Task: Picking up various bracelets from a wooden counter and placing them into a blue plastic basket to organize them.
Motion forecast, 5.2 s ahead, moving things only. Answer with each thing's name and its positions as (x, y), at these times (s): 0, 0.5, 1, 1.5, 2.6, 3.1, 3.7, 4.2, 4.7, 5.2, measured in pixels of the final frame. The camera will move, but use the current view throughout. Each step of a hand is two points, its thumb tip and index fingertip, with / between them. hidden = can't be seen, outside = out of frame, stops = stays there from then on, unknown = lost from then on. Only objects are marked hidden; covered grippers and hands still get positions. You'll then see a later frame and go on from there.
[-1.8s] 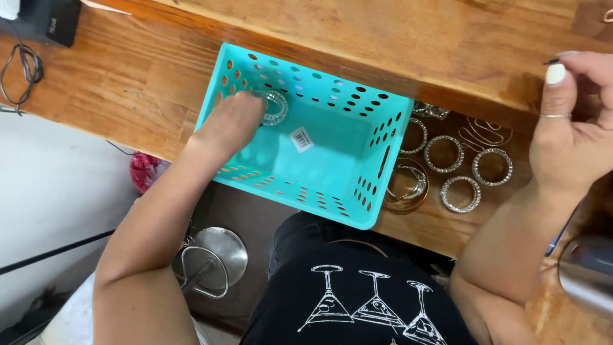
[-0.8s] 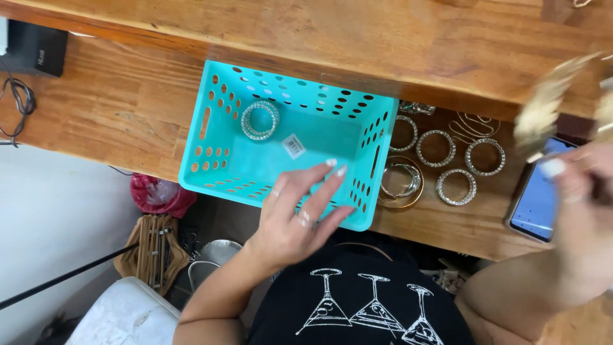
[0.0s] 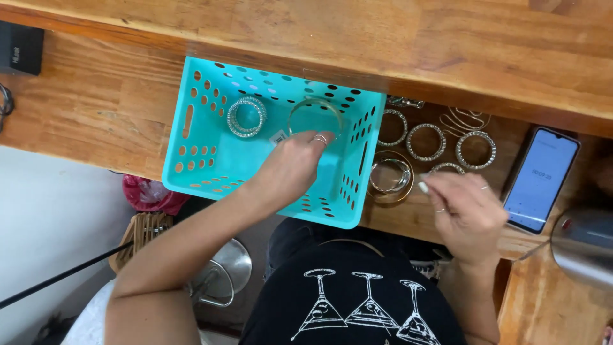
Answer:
textured gold bangle: (315, 122) (333, 133) (327, 135) stops
thin gold ornamented bangle: hidden hidden hidden (463, 136) (314, 167) (324, 170) (323, 160) stops
wide polished gold bangle: hidden hidden hidden hidden hidden hidden (501, 146) (383, 153) (290, 121) (298, 126)
left hand: (295, 159)/(331, 134) (318, 155)/(350, 142) (362, 226)/(374, 221) (355, 213)/(345, 175) (305, 192)/(308, 181) (337, 198)/(321, 186) (294, 173)/(301, 174) (319, 177)/(306, 138) (285, 141)/(277, 145) (311, 175)/(316, 141)
right hand: (424, 185)/(423, 181) (389, 192)/(389, 183) unknown

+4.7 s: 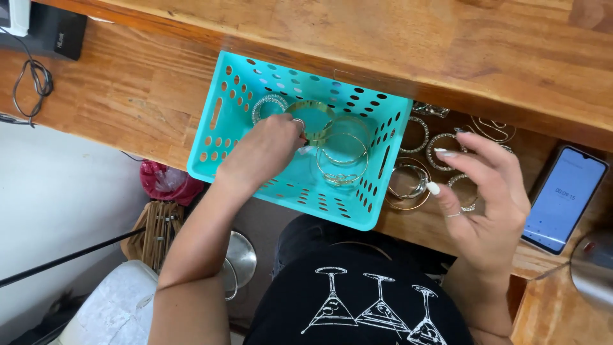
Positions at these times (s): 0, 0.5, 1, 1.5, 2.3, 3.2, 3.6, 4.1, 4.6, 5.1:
segmented gold cuff: hidden hidden (426, 30) (304, 165) (300, 169) stops
smooth silver bangle: (408, 181) (408, 181) (408, 181) (408, 181) (406, 179) (260, 155) (255, 152) stops
large smooth gold bangle: (407, 185) (407, 185) (407, 185) (407, 185) (407, 185) (407, 185) (407, 185) (404, 180) (420, 210) (296, 156)
left hand: (303, 140)/(294, 143) (327, 175)/(334, 142) (277, 175)/(276, 173) (283, 188)/(286, 184) (372, 202)/(365, 187) (255, 170)/(241, 166) (258, 168)/(244, 156) (369, 210)/(362, 203) (409, 257)/(420, 244) (300, 177)/(293, 181)
right hand: (440, 185)/(447, 156) (536, 113)/(546, 105) (446, 59)/(444, 64) (318, 172)/(318, 175) (399, 193)/(401, 190) (422, 208)/(428, 183) (418, 206)/(416, 195) (394, 215)/(397, 196) (432, 255)/(428, 252) (436, 201)/(437, 188)

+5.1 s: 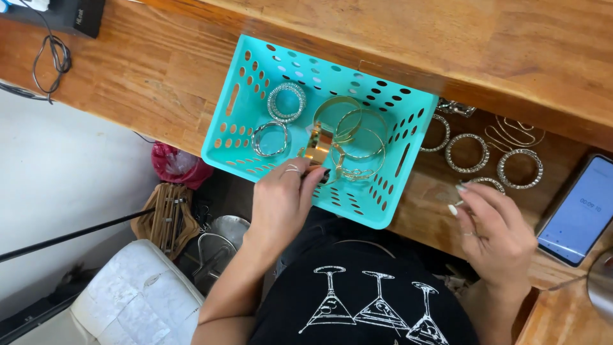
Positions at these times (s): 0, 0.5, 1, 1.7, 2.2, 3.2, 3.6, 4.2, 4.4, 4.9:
silver rhinestone bracelet: (434, 132) (434, 132) (462, 203) (287, 101) (273, 100) (283, 98) stops
silver rhinestone bracelet: (466, 152) (466, 152) (466, 152) (466, 152) (475, 153) (426, 233) (292, 105) (280, 95) stops
silver rhinestone bracelet: (485, 192) (485, 192) (485, 192) (485, 192) (485, 192) (485, 192) (485, 192) (479, 201) (482, 208) (394, 184)
left hand: (320, 170)/(312, 174) (342, 177)/(330, 168) (412, 239)/(438, 217) (273, 118)/(274, 114) (267, 105)/(275, 98) (414, 264)/(419, 239) (295, 133)/(287, 128) (288, 115)/(277, 91) (391, 211)/(385, 199) (386, 211)/(383, 199)
right hand: (459, 205)/(462, 192) (424, 161)/(426, 143) (458, 233)/(463, 228) (439, 173)/(448, 163) (470, 173)/(476, 166) (455, 257)/(437, 256) (471, 219)/(483, 194) (462, 211)/(468, 211) (484, 232)/(486, 224) (484, 207)/(504, 173)

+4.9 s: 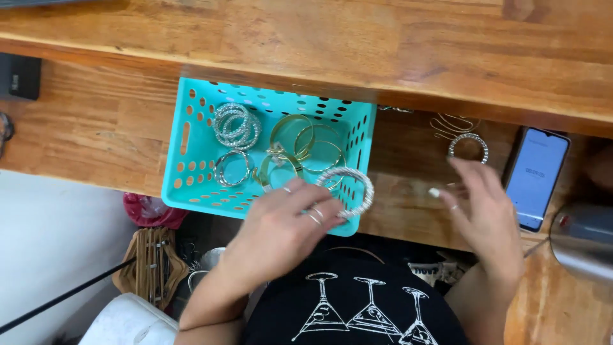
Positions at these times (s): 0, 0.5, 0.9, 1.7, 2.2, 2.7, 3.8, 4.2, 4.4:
silver rhinestone bracelet: (344, 193) (228, 122) stops
silver rhinestone bracelet: (468, 151) (446, 175) (388, 215) (226, 116) (219, 119) stops
wide hammered silver cuff: (396, 109) (396, 109) (396, 109) (405, 100) (420, 179) (217, 129) (229, 159) (232, 162) (234, 153)
gold swirl wire cuff: (455, 125) (455, 125) (455, 125) (455, 125) (455, 125) (455, 125) (459, 154) (345, 157) (323, 139)
left hand: (344, 218)/(339, 208) (229, 142)/(224, 118) (362, 235)/(360, 199) (227, 132)/(222, 110) (330, 210)/(330, 178) (237, 150)/(217, 151) (250, 181)/(211, 165) (236, 170)/(211, 152) (243, 176)/(221, 152)
right hand: (441, 194)/(452, 159) (454, 190)/(454, 185) (413, 232)/(405, 225) (405, 102)/(424, 91) (461, 191)/(452, 185) (388, 217)/(390, 201) (475, 160)/(478, 159) (371, 166)/(366, 166) (334, 144)/(330, 146)

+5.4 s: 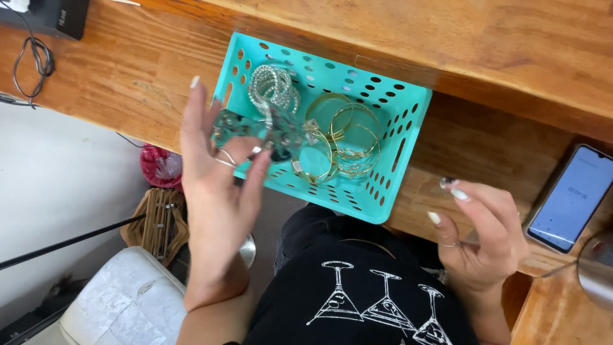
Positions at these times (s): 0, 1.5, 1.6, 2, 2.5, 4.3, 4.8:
silver rhinestone bracelet: (271, 92) (271, 92) (271, 92) (271, 92) (271, 92) (271, 92) (290, 95)
silver rhinestone bracelet: (269, 87) (277, 93) (278, 92) (302, 91) (349, 123) (590, 78) (601, 73)
silver rhinestone bracelet: (267, 83) (273, 89) (274, 87) (322, 90) (434, 179) hidden hidden
wide hammered silver cuff: (259, 134) outside stops
left hand: (274, 153)/(270, 154) (277, 109)/(276, 108) (273, 107)/(275, 106) (307, 111)/(306, 118) (345, 151)/(356, 147) (273, 131)/(277, 118) (284, 113)/(307, 83)

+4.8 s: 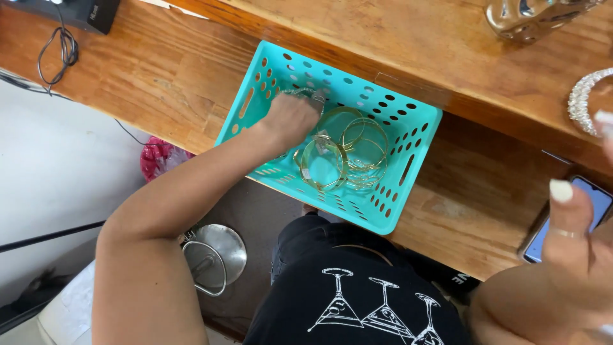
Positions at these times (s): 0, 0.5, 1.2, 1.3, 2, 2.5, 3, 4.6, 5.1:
silver rhinestone bracelet: (299, 102) (315, 105) (372, 163) (378, 169) (441, 224) (443, 185) (449, 183) stops
silver rhinestone bracelet: (308, 100) (331, 116) hidden hidden hidden hidden hidden hidden hidden
left hand: (297, 117)/(322, 91) (321, 122)/(315, 95) (375, 191)/(366, 196) (379, 197)/(363, 201) (415, 224)/(432, 213) (326, 139)/(333, 115) (337, 172)/(327, 178) (335, 163)/(348, 148) (343, 152)/(355, 155)

